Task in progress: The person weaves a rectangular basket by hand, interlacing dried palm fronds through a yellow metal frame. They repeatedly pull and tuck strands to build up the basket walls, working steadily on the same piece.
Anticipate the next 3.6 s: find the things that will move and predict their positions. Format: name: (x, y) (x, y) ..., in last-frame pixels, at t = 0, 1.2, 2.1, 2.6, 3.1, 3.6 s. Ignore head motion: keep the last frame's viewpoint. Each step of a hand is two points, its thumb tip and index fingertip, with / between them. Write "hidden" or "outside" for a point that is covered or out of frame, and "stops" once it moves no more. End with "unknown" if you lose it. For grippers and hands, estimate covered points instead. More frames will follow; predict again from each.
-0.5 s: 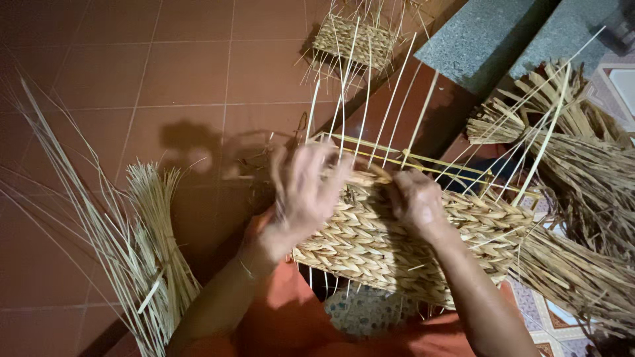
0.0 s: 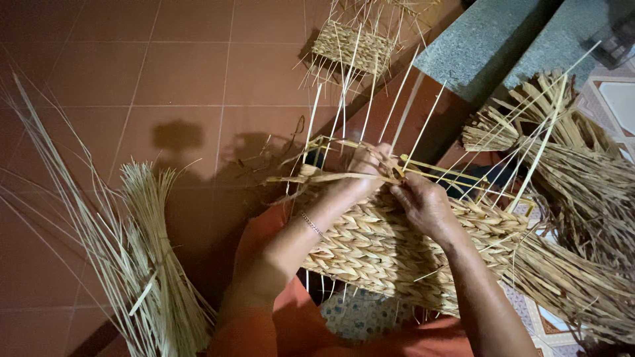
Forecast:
dried palm weaving strand: (342, 177) (344, 195) (344, 171) (362, 132) (334, 210) (332, 214)
left hand: (377, 167)/(388, 151) (318, 178)/(320, 171) (325, 166)/(306, 161) (387, 152)/(386, 142) (349, 173)/(348, 158) (327, 176)/(316, 174)
right hand: (395, 189)/(395, 182) (388, 175)/(388, 172) (372, 184)/(372, 182) (383, 182)/(385, 177) (372, 186)/(367, 179) (600, 233)/(595, 230)

